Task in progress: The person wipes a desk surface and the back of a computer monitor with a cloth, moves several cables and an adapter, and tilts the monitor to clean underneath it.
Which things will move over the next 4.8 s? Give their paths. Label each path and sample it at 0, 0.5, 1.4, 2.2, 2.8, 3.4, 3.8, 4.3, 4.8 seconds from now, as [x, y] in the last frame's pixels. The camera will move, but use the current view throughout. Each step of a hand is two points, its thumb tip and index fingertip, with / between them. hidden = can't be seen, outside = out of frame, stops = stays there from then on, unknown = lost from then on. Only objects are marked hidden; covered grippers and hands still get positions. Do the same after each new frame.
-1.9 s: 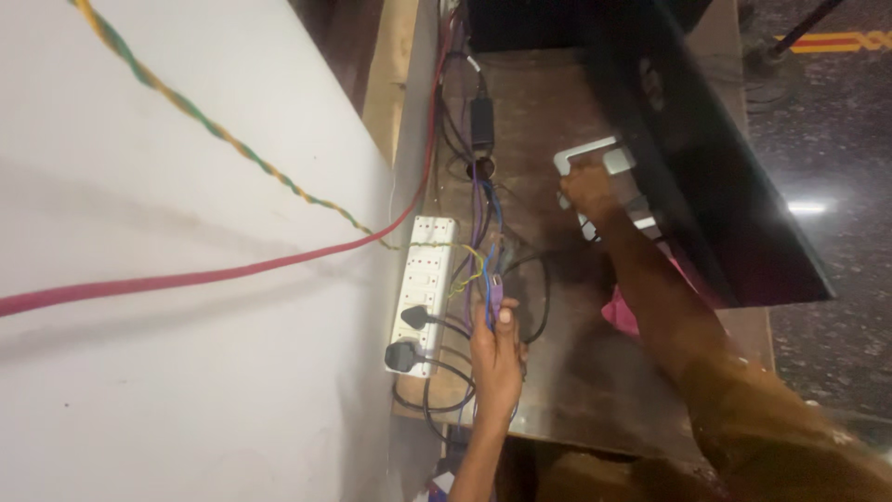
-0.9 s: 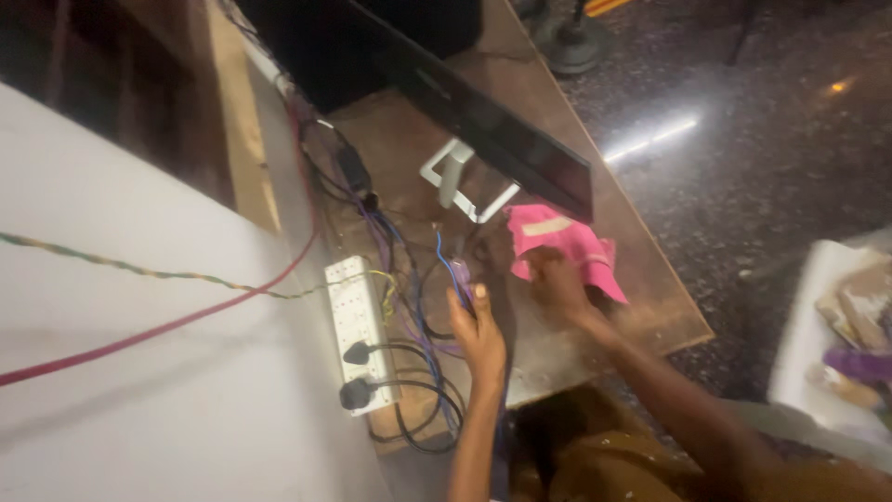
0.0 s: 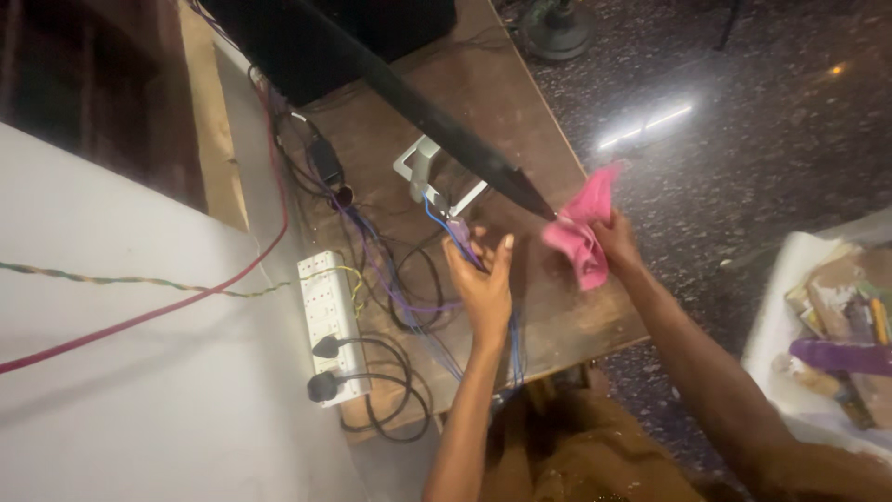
black computer monitor with silver stand: [411, 105] [435, 105] [409, 154] [424, 162] [403, 161] [388, 171] [388, 196] [400, 211] [400, 211]
pink cloth: [583, 230] [551, 242] [500, 292] [494, 218] [464, 166] [448, 169] [446, 184] [464, 208] [540, 276]
bundle of blue and purple cables: [460, 237] [490, 207] [410, 276] [374, 257] [344, 245] [348, 264] [331, 295] [341, 357] [400, 350]
left hand: [508, 240]/[480, 234] [533, 205]/[496, 202] [443, 261]/[420, 261] [404, 239]/[366, 211] [383, 260]/[341, 210] [393, 269]/[347, 227] [375, 298]/[334, 251] [378, 350]/[344, 312] [431, 360]/[413, 343]
right hand: [591, 218]/[589, 207] [550, 206]/[538, 201] [501, 269]/[493, 252] [492, 213]/[481, 203] [455, 162]/[448, 158] [442, 176]/[433, 169] [442, 187]/[432, 182] [462, 197]/[457, 183] [559, 304]/[536, 276]

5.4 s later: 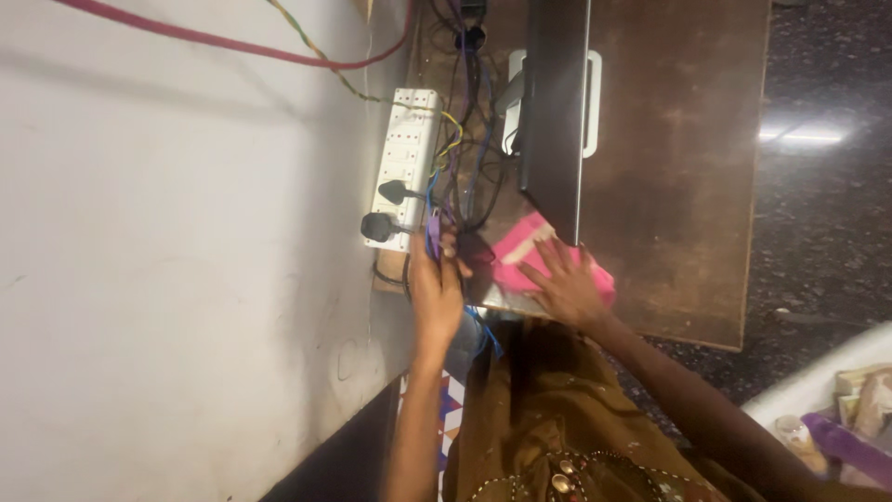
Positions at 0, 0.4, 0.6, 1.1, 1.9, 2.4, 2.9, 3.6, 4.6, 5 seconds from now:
pink cloth: [544, 262] [498, 237] [494, 243] [536, 275] [599, 266] [605, 257] [617, 253] [681, 263] [699, 233] [647, 205]
bundle of blue and purple cables: [433, 230] [411, 225] [410, 203] [472, 41] [492, 89] [512, 237] stops
left hand: [444, 252]/[448, 238] [407, 243]/[410, 223] [402, 221]/[408, 201] [476, 64]/[469, 56] [489, 37]/[472, 18] [474, 62]/[456, 38] [581, 281]/[594, 253] [549, 282]/[549, 253] [627, 264]/[620, 228] [621, 255]/[603, 219]
right hand: [527, 298]/[521, 261] [473, 277]/[468, 251] [459, 274]/[450, 248] [523, 314]/[510, 281] [570, 297]/[575, 260] [576, 289]/[580, 253] [591, 288]/[594, 257] [662, 295]/[665, 260] [678, 274]/[675, 238] [622, 240]/[609, 203]

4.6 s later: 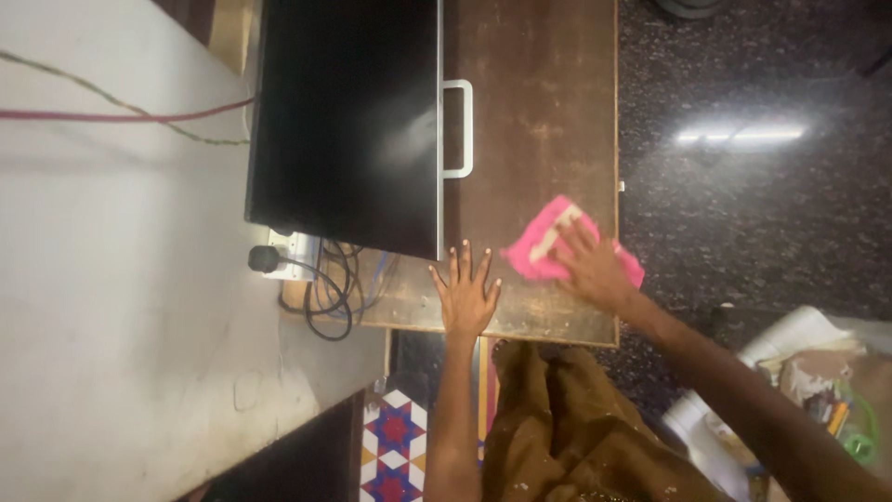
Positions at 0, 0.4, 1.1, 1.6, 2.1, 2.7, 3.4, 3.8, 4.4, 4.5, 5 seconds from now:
pink cloth: [564, 244] [506, 225] [578, 240] [587, 268] [606, 158] [590, 162] [558, 211] [350, 208] [406, 189] [432, 193] [357, 223]
left hand: [499, 282]/[487, 249] [492, 274]/[471, 242] [531, 249]/[518, 214] [526, 211]/[505, 190] [528, 216]/[509, 194] [527, 213]/[508, 190] [529, 237]/[520, 224] [293, 289]/[252, 261] [249, 250]/[269, 191] [258, 245]/[277, 188] [270, 118]/[254, 86]
right hand: [551, 286]/[545, 251] [486, 261]/[472, 227] [551, 278]/[537, 243] [580, 299]/[556, 270] [603, 198]/[583, 169] [602, 197]/[575, 175] [575, 221]/[549, 210] [386, 242]/[360, 197] [401, 208]/[403, 161] [419, 205]/[427, 162] [359, 273]/[344, 224]

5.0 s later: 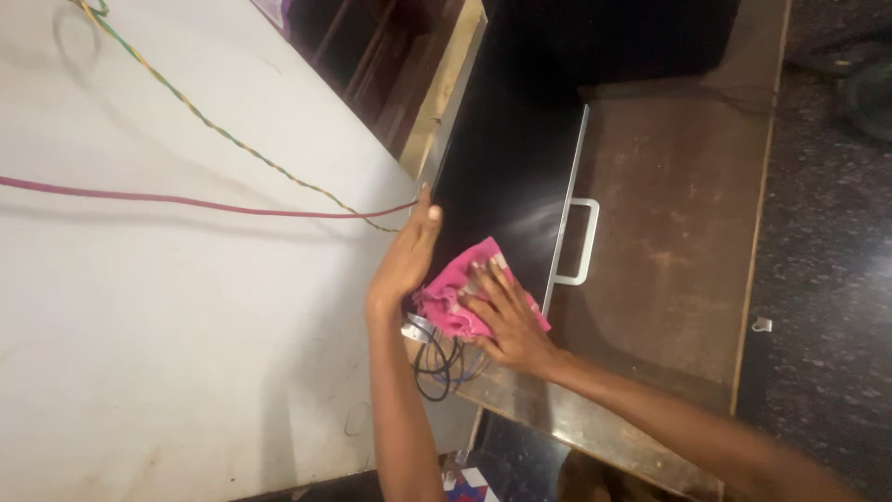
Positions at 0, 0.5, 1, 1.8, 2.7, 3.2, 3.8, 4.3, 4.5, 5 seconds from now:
pink cloth: [474, 293] [492, 178] [466, 183] [470, 191] [528, 99] [548, 161] [511, 284] [476, 297] [485, 234] [465, 178]
left hand: [427, 207]/[420, 188] [438, 208]/[422, 180] [430, 202]/[419, 177] [443, 215]/[415, 178] [450, 227]/[412, 185] [449, 221]/[410, 177] [442, 218]/[404, 174] [443, 222]/[408, 180] [442, 223]/[407, 181] [443, 231]/[406, 189]
right hand: [469, 336]/[463, 293] [483, 191]/[487, 154] [456, 207]/[448, 179] [457, 218]/[449, 185] [519, 83]/[526, 71] [540, 151]/[549, 134] [500, 301]/[502, 272] [465, 332]/[456, 294] [480, 259]/[474, 224] [456, 202]/[452, 173]

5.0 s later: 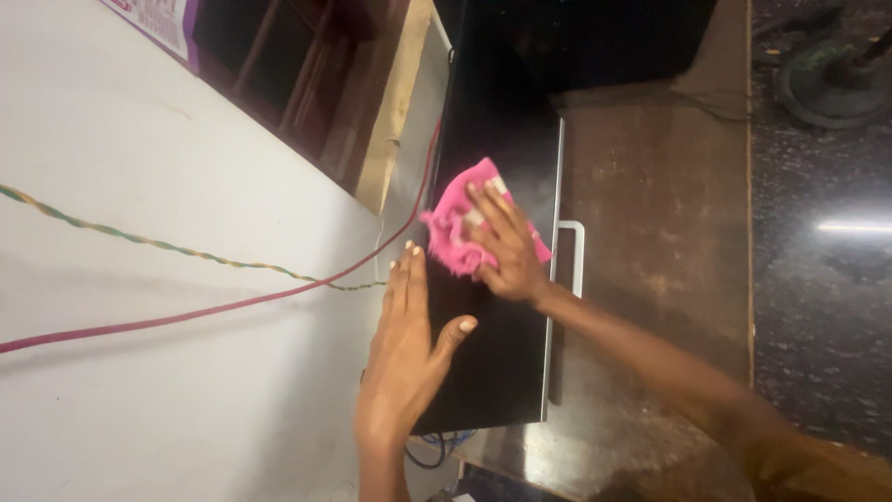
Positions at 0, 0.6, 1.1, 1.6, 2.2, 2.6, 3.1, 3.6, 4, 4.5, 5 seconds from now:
pink cloth: [478, 220] [460, 132] [479, 67] [484, 120] [477, 258] [454, 350] [460, 373] [548, 395] [563, 411] [564, 351] [564, 259]
left hand: [478, 319]/[413, 253] [481, 319]/[409, 249] [480, 308]/[408, 244] [459, 297]/[404, 234] outside/[365, 417] outside/[333, 407] [381, 497]/[354, 407] [434, 418]/[400, 390] [444, 410]/[413, 343] [517, 386]/[454, 299] [505, 381]/[456, 301]
right hand: [470, 252]/[459, 213] [432, 130]/[433, 114] [435, 53]/[443, 42] [434, 130]/[454, 111] [410, 334]/[434, 306] [408, 446]/[400, 407] [457, 451]/[441, 410] [534, 444]/[527, 414] [566, 459]/[554, 418] [557, 371]/[557, 329] [551, 259]/[559, 224]

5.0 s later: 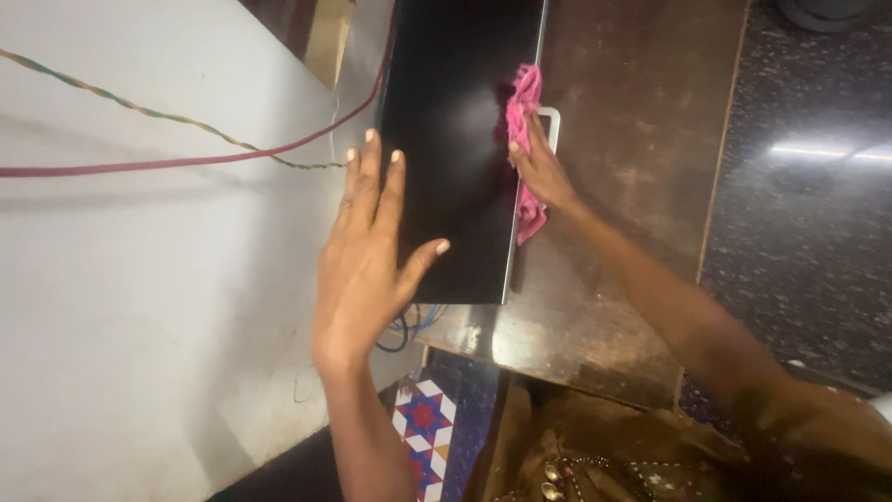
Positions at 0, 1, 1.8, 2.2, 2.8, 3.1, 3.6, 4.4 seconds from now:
pink cloth: [527, 146] [588, 255] [569, 259] [543, 295] [556, 334] [610, 338] [653, 265] [649, 230]
left hand: [441, 244]/[394, 152] [423, 224]/[384, 145] [425, 212]/[388, 137] [429, 207]/[394, 138] [455, 265]/[454, 256] [595, 293]/[596, 270] [579, 282]/[545, 256] [582, 282]/[546, 257]
right hand: [514, 144]/[528, 107] [604, 273]/[586, 264] [513, 256]/[511, 224] [480, 292]/[478, 265] [506, 367]/[485, 344] [542, 347]/[532, 315] [610, 275]/[601, 244] [595, 236]/[585, 204]

